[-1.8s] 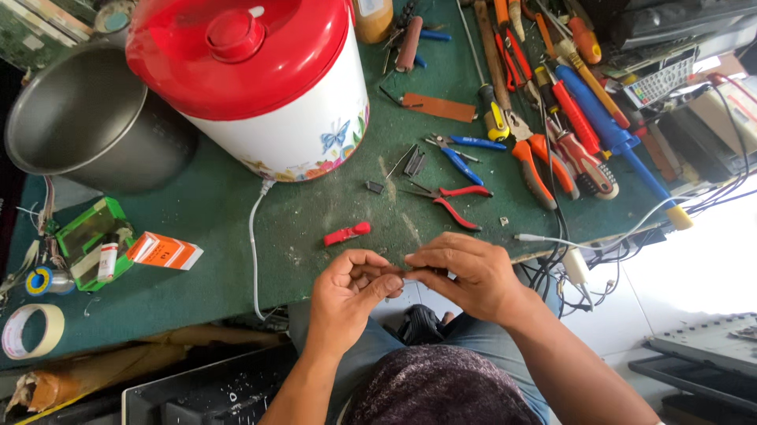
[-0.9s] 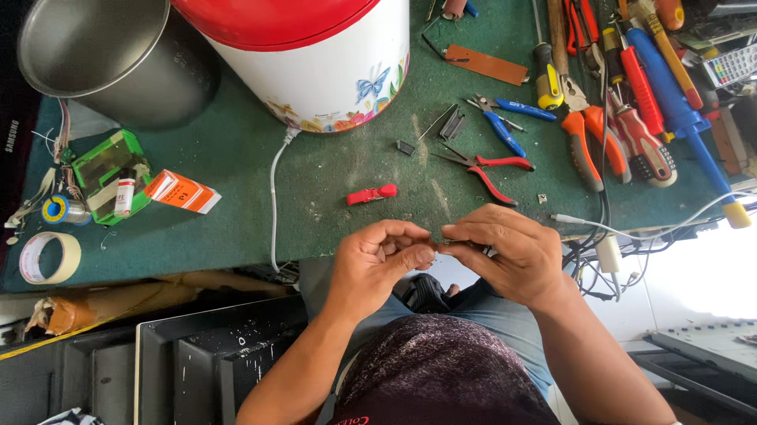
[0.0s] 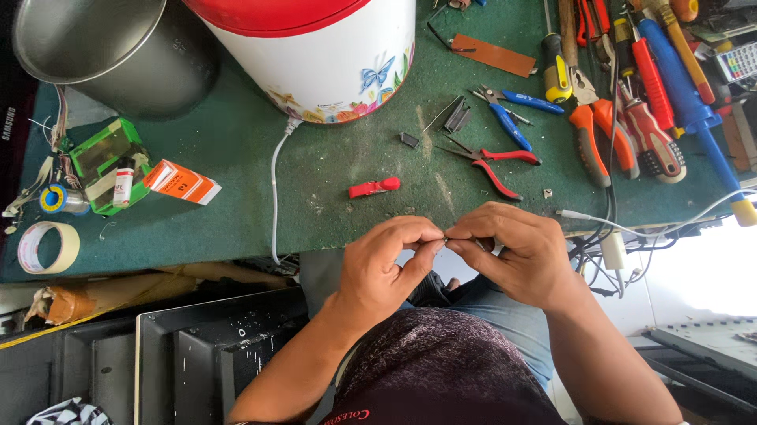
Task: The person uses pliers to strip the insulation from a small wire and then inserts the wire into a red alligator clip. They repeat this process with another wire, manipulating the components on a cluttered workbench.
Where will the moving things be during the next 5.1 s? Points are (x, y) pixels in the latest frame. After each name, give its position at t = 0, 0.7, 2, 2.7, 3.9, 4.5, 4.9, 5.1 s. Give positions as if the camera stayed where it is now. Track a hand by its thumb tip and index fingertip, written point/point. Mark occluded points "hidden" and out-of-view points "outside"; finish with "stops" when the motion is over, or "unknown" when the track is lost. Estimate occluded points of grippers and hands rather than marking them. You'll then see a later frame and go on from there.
small metal wire piece: (445, 240) (449, 273) (445, 261) (451, 249) (435, 260) (437, 247) (436, 237) (412, 231)
left hand: (439, 242)/(437, 233) (446, 272)/(447, 262) (443, 262)/(445, 251) (447, 254)/(447, 241) (430, 265)/(428, 258) (438, 249)/(434, 238) (423, 241)/(426, 232) (408, 237)/(403, 226)
right hand: (450, 241)/(452, 239) (447, 276)/(457, 271) (461, 267)/(466, 267) (455, 252)/(458, 251) (439, 259)/(441, 261) (445, 248)/(440, 245) (447, 250)/(446, 234) (491, 191)/(507, 164)

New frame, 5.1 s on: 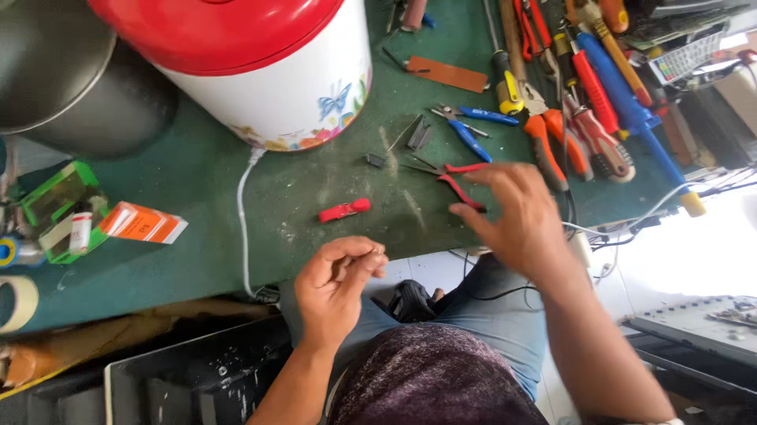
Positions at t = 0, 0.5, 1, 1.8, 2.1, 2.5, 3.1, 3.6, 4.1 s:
red-handled needle-nose pliers: (452, 176) (509, 149) (434, 292) (439, 291) (440, 290) (442, 285) (439, 288) (453, 290) (456, 291)
small metal wire piece: (381, 251) (375, 250) (388, 251) (396, 258) (396, 258) (395, 258) (400, 257) (405, 264) (404, 263)
left hand: (378, 257)/(371, 248) (371, 262)/(368, 256) (384, 262)/(379, 256) (395, 268)/(383, 262) (390, 268)/(388, 266) (395, 265)/(385, 254) (401, 268)/(389, 259) (398, 270)/(394, 255) (403, 274)/(394, 261)
right hand: (455, 205)/(467, 177) (521, 176)/(527, 178) (453, 290)/(451, 302) (447, 286)/(465, 315) (447, 284)/(432, 312) (448, 278)/(447, 319) (449, 292)/(451, 319) (462, 295)/(474, 323) (462, 292)/(466, 327)

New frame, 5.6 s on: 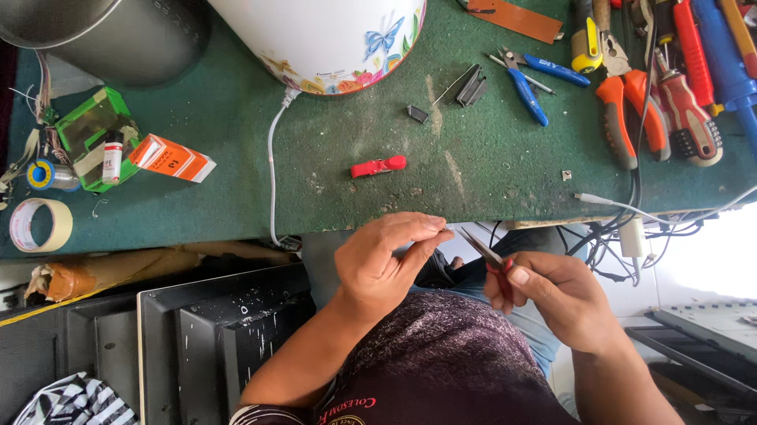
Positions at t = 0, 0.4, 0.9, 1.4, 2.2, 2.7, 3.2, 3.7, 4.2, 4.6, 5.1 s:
red-handled needle-nose pliers: (500, 267) (497, 269) (496, 269) (504, 270) (506, 267) (513, 256) (513, 256) (499, 266) (494, 272) (503, 272) (503, 273)
small metal wire piece: (448, 229) (451, 229) (452, 229) (449, 238) (450, 232) (453, 234) (451, 231) (448, 226) (456, 234) (441, 238) (443, 244)
left hand: (449, 236)/(432, 231) (450, 232)/(434, 230) (449, 235)/(437, 231) (445, 236)/(440, 238) (445, 238)/(431, 227) (451, 243)/(441, 231) (449, 240)/(439, 230) (447, 233)/(437, 233) (453, 239)/(446, 237) (449, 256)/(448, 216) (444, 254)/(445, 244)
right hand: (511, 270)/(499, 302) (510, 272)/(511, 309) (508, 267)/(526, 302) (518, 270)/(543, 310) (512, 278)/(510, 296) (497, 269)/(517, 274) (501, 265)/(521, 272) (506, 276)/(487, 295) (508, 277)/(498, 311) (509, 282)/(504, 303) (507, 290)/(512, 288)

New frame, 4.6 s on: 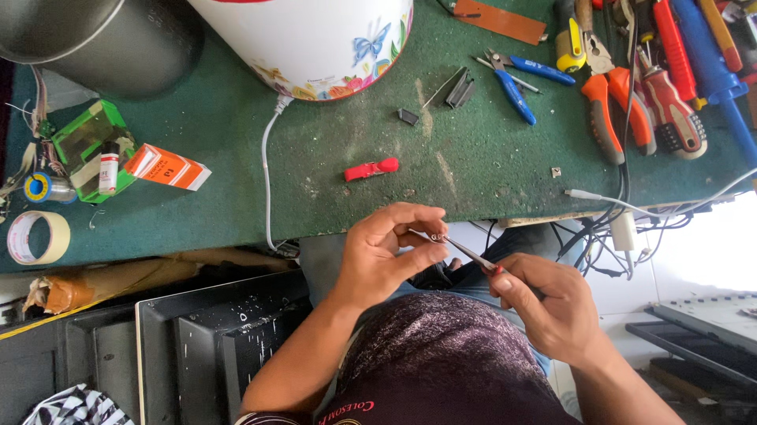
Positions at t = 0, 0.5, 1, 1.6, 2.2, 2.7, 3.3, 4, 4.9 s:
small metal wire piece: (433, 237) (435, 243) (440, 233) (438, 226) (435, 220) (455, 261) (457, 269) (457, 278) (461, 271)
left hand: (442, 254)/(439, 215) (436, 252)/(437, 243) (439, 240)/(438, 235) (438, 233)/(432, 226) (430, 223)/(428, 221) (455, 265)/(451, 254) (461, 270)/(452, 262) (469, 275)/(463, 269) (469, 271)/(461, 266)
right hand: (501, 279)/(499, 300) (501, 287)/(506, 285) (504, 278)/(514, 281) (501, 275)/(507, 295) (492, 272)/(491, 305) (496, 282)/(507, 274) (501, 289)/(508, 281) (494, 302)/(508, 288) (501, 295)/(507, 298)

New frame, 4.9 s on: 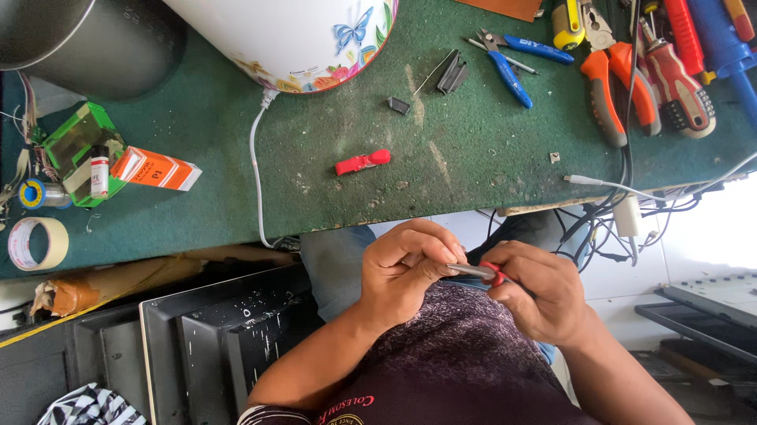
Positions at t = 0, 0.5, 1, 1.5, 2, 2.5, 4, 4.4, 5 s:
red-handled needle-nose pliers: (494, 275) (496, 276) (493, 277) (494, 276) (499, 284) (500, 294) (501, 277) (503, 268) (497, 272)
small metal wire piece: (451, 267) (448, 262) (453, 249) (449, 249) (446, 259) (451, 270) (453, 256) (458, 246) (460, 246)
left hand: (458, 267)/(451, 262) (458, 266)/(451, 258) (451, 259)/(438, 253) (449, 264)/(437, 256) (447, 270)/(431, 252) (450, 274)/(434, 257) (453, 269)/(429, 253) (459, 260)/(440, 244) (452, 255)/(427, 243)
right hand: (493, 291)/(501, 292) (494, 289)/(504, 296) (501, 283)/(495, 313) (502, 282)/(508, 315) (507, 288)/(507, 319) (510, 297)/(533, 328) (511, 281)/(516, 313) (513, 273)/(511, 308) (507, 277)/(504, 313)

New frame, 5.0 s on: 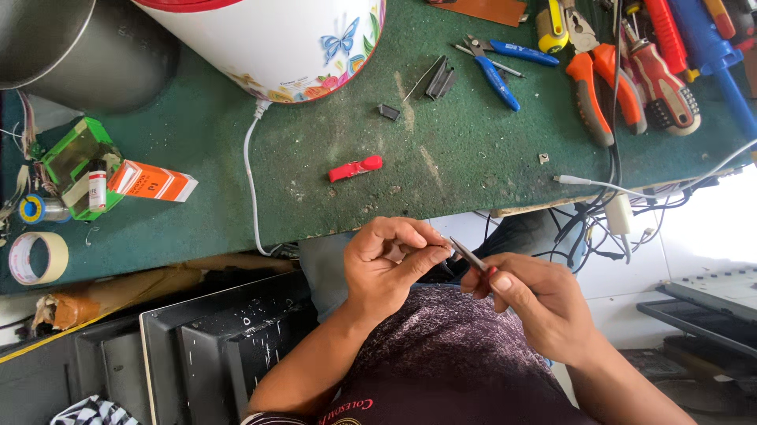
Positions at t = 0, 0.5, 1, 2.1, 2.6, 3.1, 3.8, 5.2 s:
small metal wire piece: (451, 247) (451, 249) (450, 251) (440, 237) (428, 218) (437, 230) (442, 239) (441, 246)
left hand: (443, 256)/(418, 246) (447, 261)/(417, 253) (447, 265)/(414, 257) (431, 246)/(411, 235) (422, 229)/(415, 218) (432, 240)/(424, 230) (437, 248)/(422, 240) (432, 247)/(415, 231)
right hand: (497, 276)/(496, 313) (498, 273)/(512, 312) (495, 273)/(515, 310) (510, 265)/(511, 302) (501, 262)/(513, 309) (499, 262)/(521, 308) (506, 268)/(533, 309) (509, 283)/(507, 297)

